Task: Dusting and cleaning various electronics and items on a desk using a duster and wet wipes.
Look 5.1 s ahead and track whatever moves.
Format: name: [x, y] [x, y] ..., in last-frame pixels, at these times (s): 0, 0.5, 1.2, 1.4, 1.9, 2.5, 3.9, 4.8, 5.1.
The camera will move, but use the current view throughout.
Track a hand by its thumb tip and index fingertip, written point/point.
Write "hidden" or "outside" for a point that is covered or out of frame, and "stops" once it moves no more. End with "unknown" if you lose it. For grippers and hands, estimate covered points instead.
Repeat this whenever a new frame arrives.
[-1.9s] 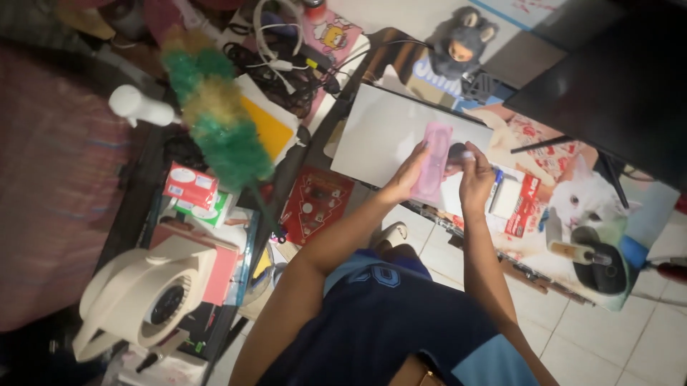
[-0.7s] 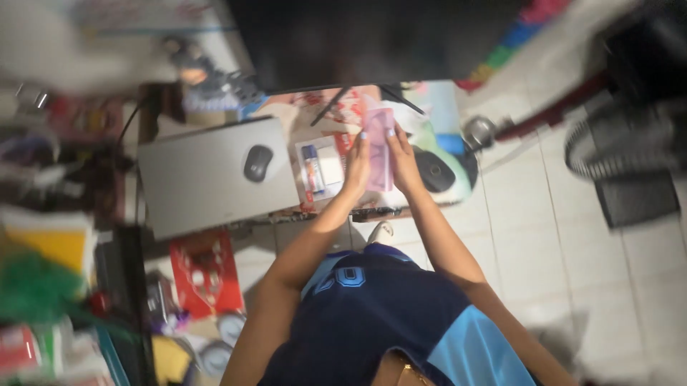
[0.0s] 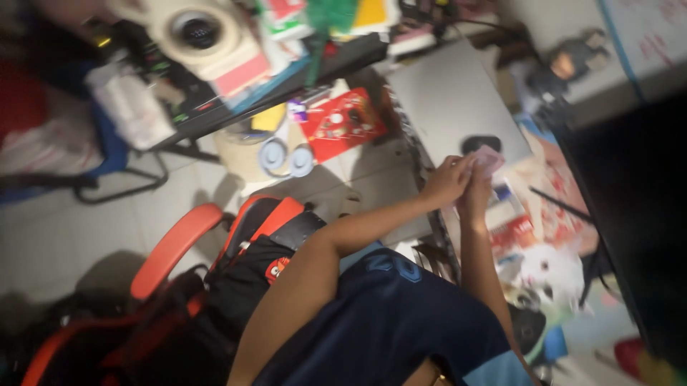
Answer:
translucent pink plastic case: [483, 165] [406, 114] [179, 131] [144, 128] [129, 128] [123, 127] [157, 123] [342, 108] [388, 97]
white wet wipe: hidden hidden hidden hidden hidden hidden [62, 83] [324, 68] [362, 93]
left hand: [469, 172]/[473, 152] [398, 124]/[396, 102] [132, 120]/[127, 113] [95, 124]/[79, 114] [101, 109]/[99, 103] [91, 110]/[92, 108] [48, 102]/[35, 93] [338, 113]/[348, 88] [363, 125]/[374, 98]
right hand: [481, 162]/[476, 153] [404, 108]/[403, 100] [162, 123]/[168, 127] [124, 118]/[131, 122] [116, 115]/[118, 119] [110, 117]/[112, 117] [148, 111]/[149, 109] [360, 102]/[353, 80] [405, 106]/[386, 93]

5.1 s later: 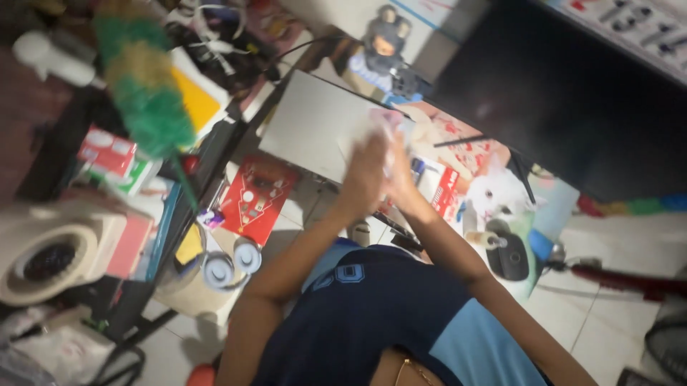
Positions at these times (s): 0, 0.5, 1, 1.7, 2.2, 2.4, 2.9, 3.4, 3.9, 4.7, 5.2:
translucent pink plastic case: [386, 134] [421, 119] [486, 120] [439, 187] [472, 150] [486, 121] [466, 119] [409, 132] [352, 99] [391, 86] [391, 86]
white wet wipe: [367, 145] [410, 123] [469, 123] [432, 150] [459, 164] [463, 138] [432, 140] [372, 171] [304, 151] [334, 69] [332, 46]
red container with silver lid: hidden [267, 15] [267, 15] [267, 15] [267, 15] [267, 15] [267, 15] [267, 15] [267, 15] [267, 15] outside
left hand: [386, 172]/[382, 141] [409, 132]/[406, 103] [471, 174]/[484, 137] [452, 145]/[463, 134] [461, 181]/[464, 138] [471, 164]/[479, 118] [439, 145]/[438, 121] [381, 147]/[383, 152] [291, 136]/[294, 130] [325, 52]/[319, 41] [303, 3]/outside
right hand: [400, 133]/[376, 134] [407, 143]/[424, 121] [484, 164]/[463, 135] [440, 188]/[411, 173] [480, 157]/[449, 145] [467, 163]/[443, 142] [445, 156]/[436, 143] [404, 150]/[404, 141] [364, 113]/[372, 100] [333, 64]/[330, 63] [339, 39]/[341, 38]

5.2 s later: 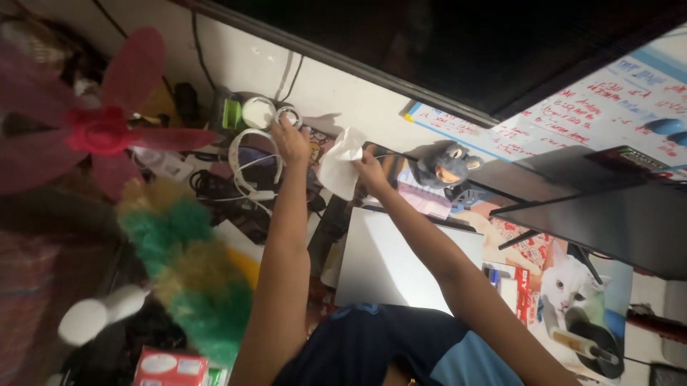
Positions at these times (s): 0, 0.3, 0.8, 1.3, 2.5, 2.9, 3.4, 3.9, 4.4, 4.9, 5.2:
white wet wipe: [341, 163] [352, 172] [417, 182] [521, 235] [562, 320] [550, 334] [590, 310] [603, 295] [493, 292] [403, 209] [392, 204]
red container with silver lid: [288, 118] [291, 122] [389, 191] [478, 255] [593, 333] [595, 331] [575, 309] [550, 334] [520, 292] [390, 204] [375, 182]
left hand: [307, 128]/[283, 111] [308, 133]/[288, 109] [403, 209]/[373, 167] [479, 277]/[477, 225] [585, 339]/[567, 287] [584, 346]/[560, 282] [556, 300]/[545, 280] [536, 286]/[548, 302] [516, 308]/[493, 258] [397, 209]/[371, 180] [382, 190]/[364, 163]
right hand: [350, 157]/[350, 152] [365, 169]/[360, 163] [419, 185]/[397, 176] [524, 252]/[525, 234] [540, 324]/[512, 314] [562, 318]/[542, 295] [575, 319]/[542, 307] [600, 301]/[582, 283] [507, 278]/[480, 260] [400, 213]/[395, 204] [389, 206]/[383, 195]

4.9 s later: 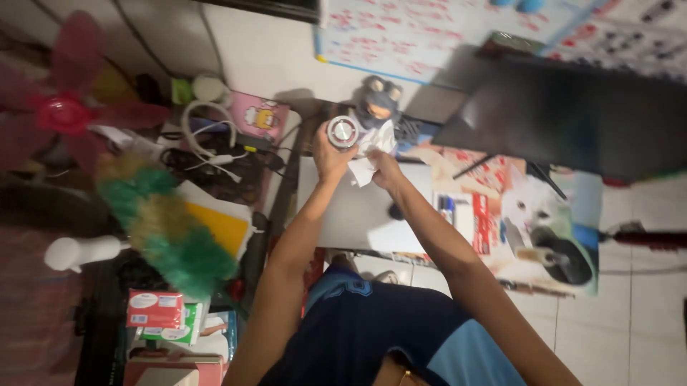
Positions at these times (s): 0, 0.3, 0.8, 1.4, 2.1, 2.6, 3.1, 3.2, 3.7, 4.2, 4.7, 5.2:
white wet wipe: [371, 150] [363, 149] [354, 146] [287, 131] [311, 138] [345, 167] [473, 159] [454, 172] [516, 181] [516, 176] [515, 174] [509, 176]
red container with silver lid: [342, 133] [333, 121] [331, 118] [333, 111] stops
clear jar with white lid and green contents: [209, 90] [209, 90] [209, 90] [209, 90] [231, 82] [329, 132] [452, 175] [446, 187] [473, 203] [491, 202] [482, 212] [478, 210]
left hand: [356, 142]/[327, 118] [346, 132]/[325, 108] [333, 132]/[307, 108] [236, 93]/[228, 80] [243, 95]/[215, 58] [341, 158]/[314, 99] [445, 200]/[437, 147] [458, 207]/[454, 162] [473, 220]/[459, 176] [488, 221]/[479, 170] [474, 217]/[481, 183] [485, 219]/[476, 178]
right hand: [369, 154]/[364, 148] [360, 152]/[354, 143] [349, 144]/[350, 139] [285, 129]/[284, 131] [311, 137]/[307, 135] [354, 121]/[326, 118] [459, 193]/[468, 166] [452, 196]/[451, 169] [498, 204]/[505, 180] [522, 204]/[495, 180] [521, 206]/[486, 184] [515, 203]/[504, 184]

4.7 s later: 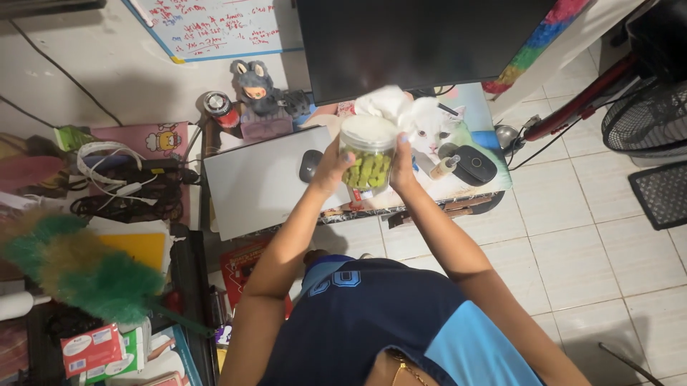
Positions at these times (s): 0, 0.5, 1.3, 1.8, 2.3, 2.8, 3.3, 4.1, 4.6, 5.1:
white wet wipe: [389, 107] [392, 112] [359, 126] [382, 112] [359, 162] [334, 158] [279, 147] [250, 163] [187, 156] [205, 156]
clear jar with white lid and green contents: [367, 152] [365, 153] [362, 168] [351, 144] [320, 120] [255, 139] [171, 142] [174, 95] stops
left hand: [355, 159]/[362, 126] [362, 156]/[355, 123] [354, 174]/[361, 141] [362, 169]/[332, 127] [354, 144]/[294, 111] [309, 155]/[247, 135] [224, 147]/[175, 143] [203, 143]/[155, 121] [83, 142]/[59, 130] [81, 141]/[64, 130]
right hand: [404, 134]/[371, 126] [404, 135]/[393, 121] [388, 122]/[356, 109] [382, 138]/[363, 129] [360, 144]/[343, 141] [323, 157]/[320, 153] [280, 150]/[275, 145] [249, 165]/[248, 159] [185, 154]/[183, 147] [206, 153]/[203, 147]

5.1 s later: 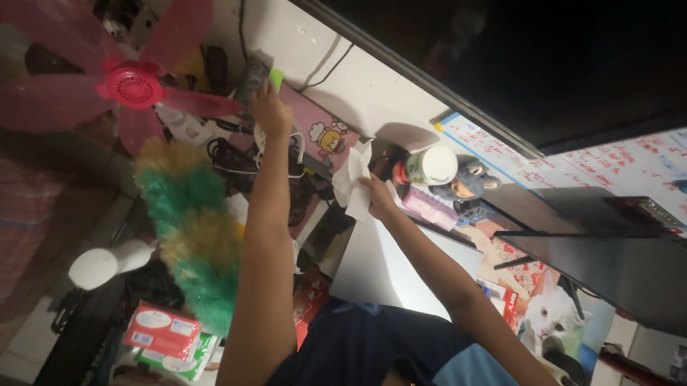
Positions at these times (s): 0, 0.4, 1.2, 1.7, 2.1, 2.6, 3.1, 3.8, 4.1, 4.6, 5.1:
white wet wipe: [354, 179] [360, 161] [413, 204] [391, 215] [408, 198] [435, 186] [434, 222] [356, 217] [362, 212] [379, 203] [416, 244]
small green box: [275, 79] [310, 108] [395, 250] [405, 300] [429, 280] [451, 216] [454, 218] [454, 277] stops
white curved headband: [263, 142] [263, 142] hidden hidden hidden hidden hidden [301, 161] [312, 158] [330, 146] [404, 229]
left hand: [276, 98]/[270, 81] [295, 117]/[293, 103] [392, 248]/[375, 224] [378, 246]/[367, 228] [387, 229]/[374, 211] [400, 190]/[399, 170] [410, 201]/[417, 180] [285, 163]/[268, 152] [308, 170]/[304, 162] [339, 176]/[336, 159] [390, 227]/[386, 214]
right hand: [359, 180]/[356, 168] [368, 161]/[355, 150] [409, 232]/[409, 201] [399, 233]/[390, 217] [410, 229]/[392, 223] [442, 199]/[444, 187] [436, 225]/[437, 212] [364, 218]/[358, 212] [369, 213]/[363, 206] [392, 223]/[384, 208] [434, 226]/[431, 223]

